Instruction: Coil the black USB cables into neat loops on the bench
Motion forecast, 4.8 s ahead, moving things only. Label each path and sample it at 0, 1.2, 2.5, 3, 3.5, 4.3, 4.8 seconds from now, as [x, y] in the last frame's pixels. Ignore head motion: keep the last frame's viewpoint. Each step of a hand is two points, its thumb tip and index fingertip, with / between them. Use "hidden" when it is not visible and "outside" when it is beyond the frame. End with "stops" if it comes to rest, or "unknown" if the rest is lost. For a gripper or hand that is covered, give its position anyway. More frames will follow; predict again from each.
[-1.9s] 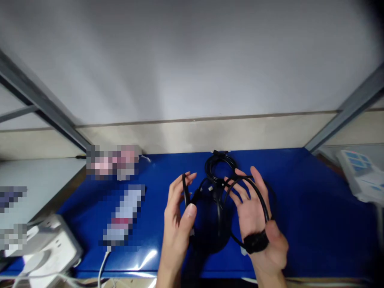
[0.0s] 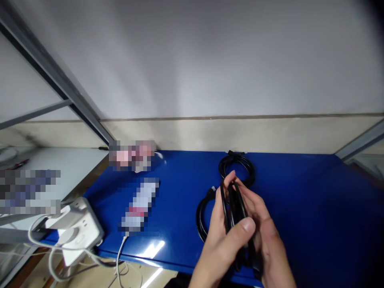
black cable with silver plugs: [239, 218] [246, 222] [238, 212] [244, 217] [215, 194] [233, 204] [232, 206]
left hand: [245, 215]/[232, 176] [205, 181]/[224, 197] [213, 185]/[224, 185] [216, 189]/[225, 203] [187, 187]/[193, 198] [204, 181]/[216, 194] [206, 184]/[211, 208]
right hand: [257, 214]/[239, 184] [267, 204]/[262, 188] [267, 190]/[258, 186] [267, 193]/[255, 186] [251, 195]/[233, 185] [253, 190]/[246, 185] [254, 194]/[255, 208]

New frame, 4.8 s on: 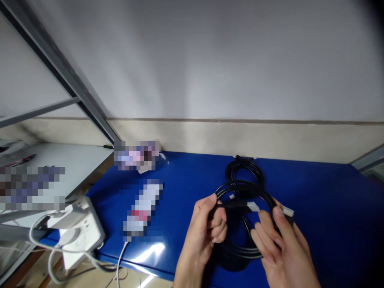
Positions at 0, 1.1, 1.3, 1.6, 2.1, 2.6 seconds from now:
black cable with silver plugs: [244, 218] [254, 224] [251, 225] [250, 230] [229, 210] [238, 218]
left hand: [216, 192]/[220, 217] [230, 198]/[230, 185] [226, 196]/[228, 189] [220, 190]/[224, 193] [205, 189]/[204, 183] [212, 194]/[213, 191]
right hand: [269, 205]/[269, 221] [279, 202]/[267, 197] [278, 206]/[265, 196] [275, 203]/[259, 193] [266, 208]/[259, 193] [268, 210]/[256, 202]

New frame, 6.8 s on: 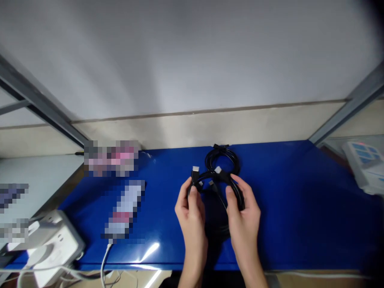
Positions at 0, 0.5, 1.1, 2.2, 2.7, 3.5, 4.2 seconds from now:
black cable with silver plugs: [216, 202] [207, 210] stops
left hand: [196, 183]/[193, 177] [191, 190]/[190, 187] [192, 192]/[194, 191] [211, 202]/[209, 249] [194, 196]/[197, 237] [201, 199]/[202, 236] [194, 196]/[197, 234]

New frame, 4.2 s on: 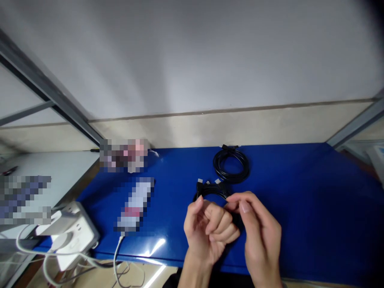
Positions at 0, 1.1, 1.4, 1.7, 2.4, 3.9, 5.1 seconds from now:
black cable with silver plugs: [231, 164] [231, 164] [231, 164] [231, 164] [231, 164] [231, 164] [222, 159]
left hand: [204, 196]/[206, 233] [197, 193]/[200, 228] [199, 194]/[202, 229] [198, 191]/[201, 225] [197, 192]/[201, 225] [199, 154]/[197, 163] [214, 160]/[210, 158]
right hand: [240, 198]/[229, 207] [238, 200]/[228, 207] [238, 199]/[230, 215] [240, 197]/[233, 212] [236, 196]/[229, 210] [255, 162]/[254, 166] [226, 154]/[228, 150]

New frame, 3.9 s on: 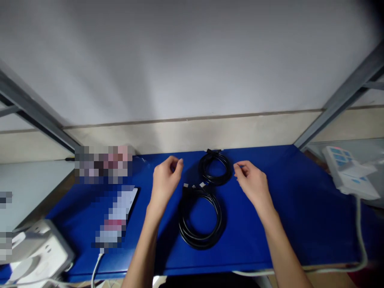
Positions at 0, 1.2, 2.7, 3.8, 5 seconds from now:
black cable with silver plugs: [215, 167] [207, 164] [203, 201] [185, 203] [227, 209]
left hand: [184, 160]/[182, 169] [200, 164]/[196, 163] [186, 187]/[182, 197] [170, 191]/[173, 197] [135, 212]/[154, 224]
right hand: [235, 165]/[235, 168] [209, 159]/[211, 154] [228, 188]/[228, 207] [187, 240]/[196, 189] [273, 206]/[269, 182]

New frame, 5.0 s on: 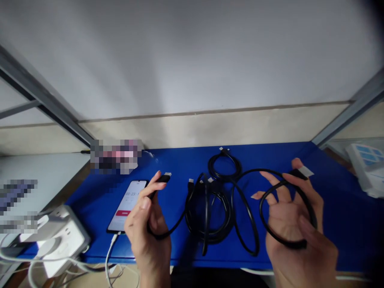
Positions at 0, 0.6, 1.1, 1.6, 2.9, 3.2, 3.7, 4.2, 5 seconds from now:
black cable with silver plugs: [240, 204] [217, 201] [220, 202] [231, 200] [215, 201] [216, 201] [218, 202] [222, 195] [228, 189]
left hand: [145, 202]/[164, 215] [169, 186]/[182, 177] [171, 185]/[186, 179] [134, 202]/[158, 175] [156, 185]/[168, 174] [154, 184]/[165, 173] [149, 185]/[162, 175] [131, 198]/[145, 181] [126, 190]/[142, 178]
right hand: [291, 204]/[286, 179] [243, 193]/[250, 168] unknown

